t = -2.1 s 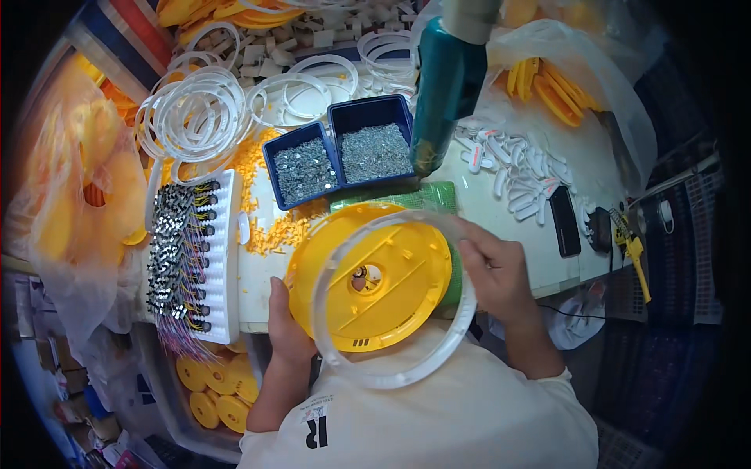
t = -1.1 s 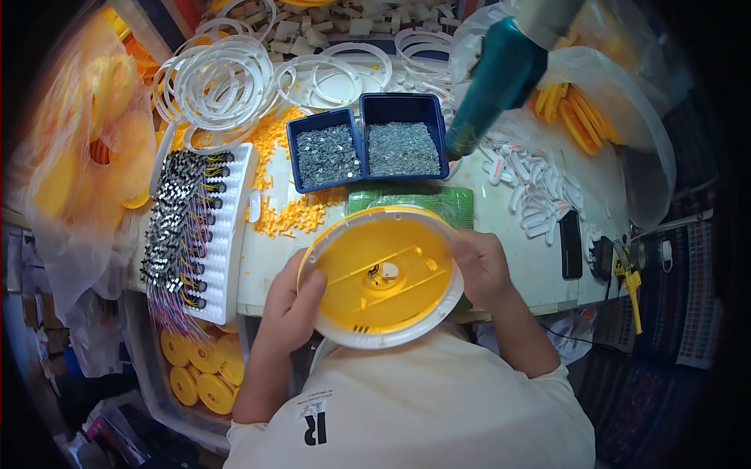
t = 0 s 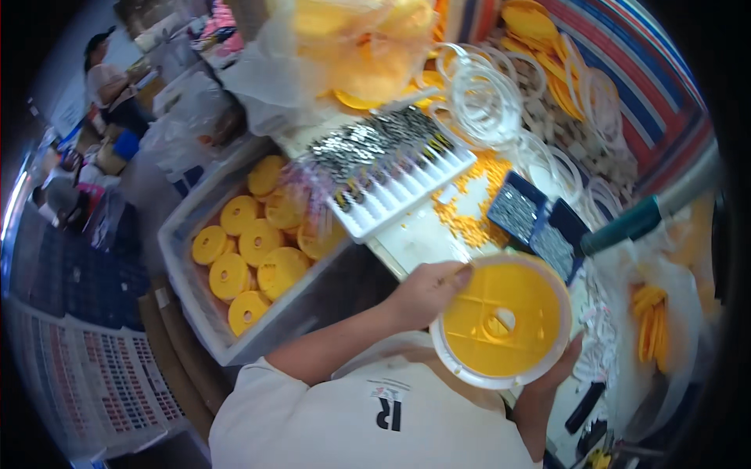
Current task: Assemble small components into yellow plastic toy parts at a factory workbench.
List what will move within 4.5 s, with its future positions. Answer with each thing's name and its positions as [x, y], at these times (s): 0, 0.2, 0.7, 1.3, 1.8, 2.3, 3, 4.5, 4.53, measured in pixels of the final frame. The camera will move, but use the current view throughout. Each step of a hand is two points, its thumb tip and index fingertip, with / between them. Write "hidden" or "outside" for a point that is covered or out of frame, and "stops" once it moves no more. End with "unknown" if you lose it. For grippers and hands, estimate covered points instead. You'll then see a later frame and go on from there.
white plastic ring: [501, 322] [520, 331] hidden hidden hidden hidden hidden hidden hidden
yellow round cover with center hole: [501, 321] [519, 331] [523, 330] [509, 320] [506, 317] [522, 323] [540, 309] hidden hidden
yellow round base with battery compartment: [485, 323] [486, 318] [487, 306] hidden hidden [529, 290] [557, 292] [517, 309] [517, 309]
left hand: [473, 276]/[476, 288] [479, 285]/[483, 295] [475, 285]/[478, 273] [472, 286]/[486, 279] [475, 286]/[485, 278] [506, 310]/[512, 280] [524, 302]/[529, 260] [539, 250]/[540, 244] [539, 250]/[540, 243]
right hand: [560, 331]/[544, 312] [553, 333]/[542, 320] [520, 345]/[538, 325] [502, 335]/[520, 317] [502, 339]/[517, 319] [545, 331]/[565, 318] [549, 334]/[564, 305] [557, 259]/[562, 258] [556, 257]/[562, 257]

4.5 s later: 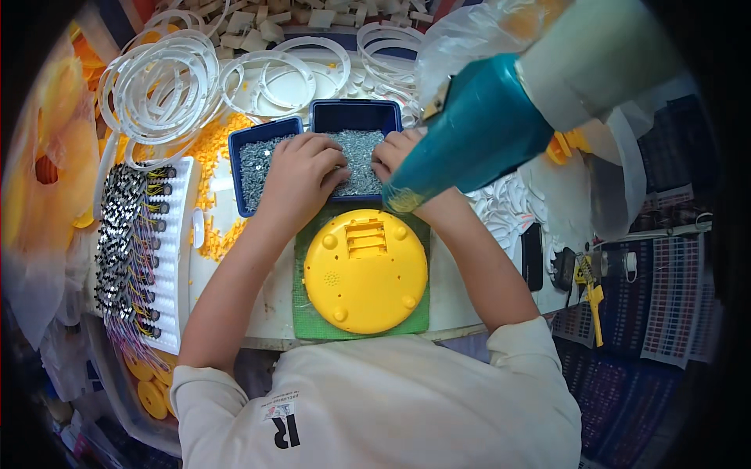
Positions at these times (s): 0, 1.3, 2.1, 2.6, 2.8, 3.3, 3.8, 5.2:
left hand: [345, 174]/[339, 166] [321, 276]/[321, 268] [333, 290]/[337, 277] [336, 168]/[333, 162] [339, 178]/[336, 171] [336, 178]/[331, 170] [332, 217]/[329, 215] [285, 231]/[286, 229]
right hand: [372, 162]/[379, 157] [401, 267]/[402, 257] [369, 169]/[371, 161] [412, 221]/[413, 213] [404, 215]/[405, 209] [403, 212]/[398, 202] [360, 166]/[360, 157] [434, 260]/[433, 256]

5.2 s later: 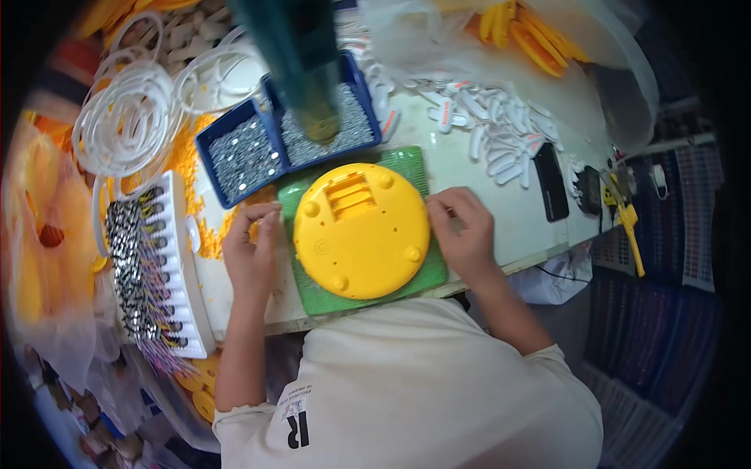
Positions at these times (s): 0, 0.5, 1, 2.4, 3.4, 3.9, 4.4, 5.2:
teal electric screwdriver: [296, 53] [296, 53] [296, 53] [296, 53] [474, 108] [520, 165] [504, 194] [484, 282]
left hand: [272, 214]/[274, 212] [298, 239]/[300, 235] [294, 182]/[294, 162] [279, 132]/[277, 116] [349, 301]/[345, 297] [315, 260]/[289, 229] [334, 230]/[303, 194] [338, 227]/[307, 192]
right hand: [435, 205]/[433, 200] [345, 121]/[342, 110] [359, 118]/[355, 111] [420, 206]/[435, 169] [465, 188]/[370, 129] [566, 191]/[408, 134] [470, 207]/[381, 186] [345, 327]/[306, 284]

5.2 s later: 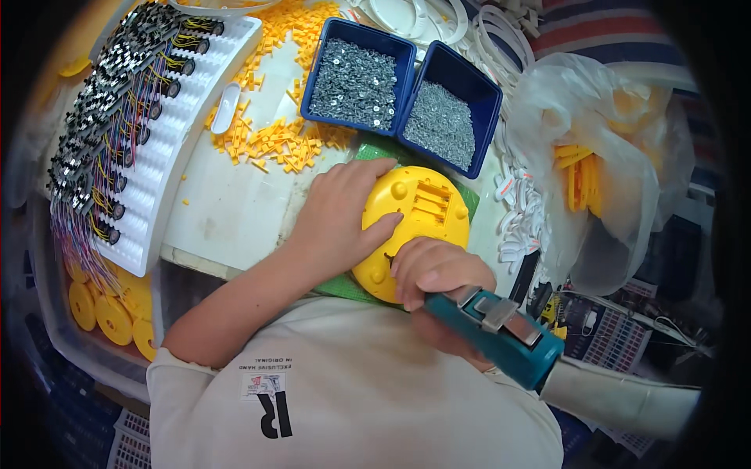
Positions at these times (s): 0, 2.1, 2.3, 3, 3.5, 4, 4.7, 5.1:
teal electric screwdriver: [495, 334] [540, 201] [581, 237] [520, 205] [536, 287] [521, 267] [496, 326] [526, 338]
left hand: [392, 218]/[390, 166] [417, 200]/[420, 165] [424, 204]/[434, 172] [450, 227]/[452, 191] [449, 269]/[470, 233] [440, 271]/[472, 234] [410, 285]/[432, 254] [385, 295]/[424, 254]
right hand: [468, 345]/[422, 281] [577, 239]/[502, 140] [606, 273]/[565, 157] [566, 238]/[505, 168] [563, 308]/[531, 238] [551, 310]/[523, 235] [514, 357]/[483, 295] [539, 374]/[509, 296]

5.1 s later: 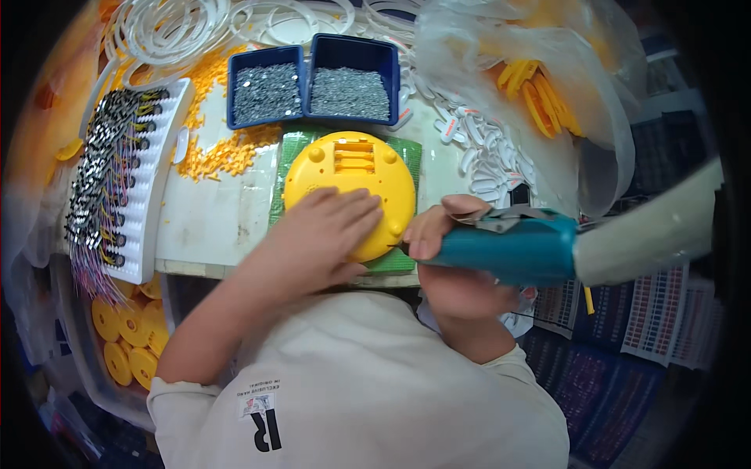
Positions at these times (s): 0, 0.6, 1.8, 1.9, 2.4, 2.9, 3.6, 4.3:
yellow round cover with center hole: hidden hidden hidden hidden hidden hidden [384, 175] [346, 235]
yellow round base with battery compartment: [350, 197] [350, 197] [350, 197] [350, 197] [350, 197] [353, 193] [367, 208] hidden
teal electric screwdriver: [505, 246] [394, 257] [377, 175] [383, 161] [324, 124] [405, 24] [413, 26] [413, 26]
left hand: [352, 261]/[372, 208] [324, 255]/[337, 211] [327, 255]/[320, 224] [326, 254]/[320, 225] [328, 252]/[322, 226] [341, 252]/[356, 199] [351, 199]/[358, 148] [326, 175]/[323, 178]
right hand: [528, 274]/[439, 193] [361, 272]/[315, 240] [420, 213]/[331, 153] [415, 190]/[326, 138] [360, 140]/[284, 116] [433, 45]/[351, 23] [411, 207]/[413, 148] [368, 173]/[356, 177]

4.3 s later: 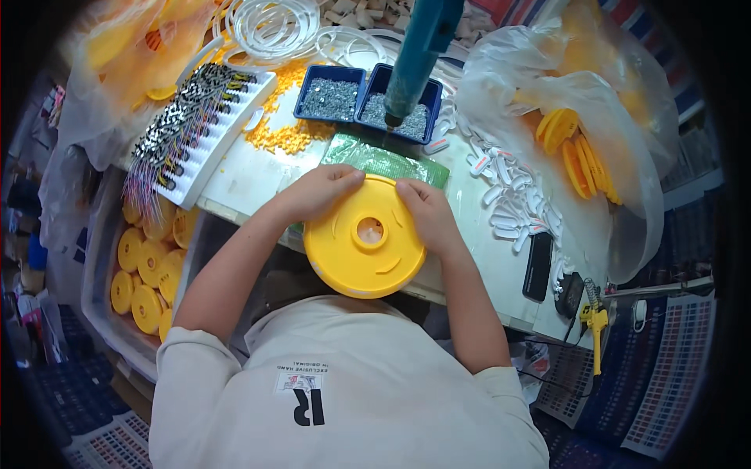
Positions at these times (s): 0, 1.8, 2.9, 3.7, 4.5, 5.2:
yellow round cover with center hole: [366, 236] [318, 182] [133, 278] hidden hidden hidden
yellow round base with battery compartment: hidden [302, 143] [122, 286] hidden hidden hidden
yellow round base with battery compartment: hidden hidden hidden hidden [150, 65] [364, 209]
left hand: [362, 176]/[361, 183] [310, 195]/[301, 142] [132, 289]/[129, 294] [112, 207]/[106, 202] [138, 71]/[139, 72] [285, 196]/[303, 175]
right hand: [398, 183]/[389, 188] [337, 191]/[367, 142] [294, 222]/[287, 207] [285, 234]/[281, 219] [278, 231]/[277, 222] [413, 197]/[410, 184]

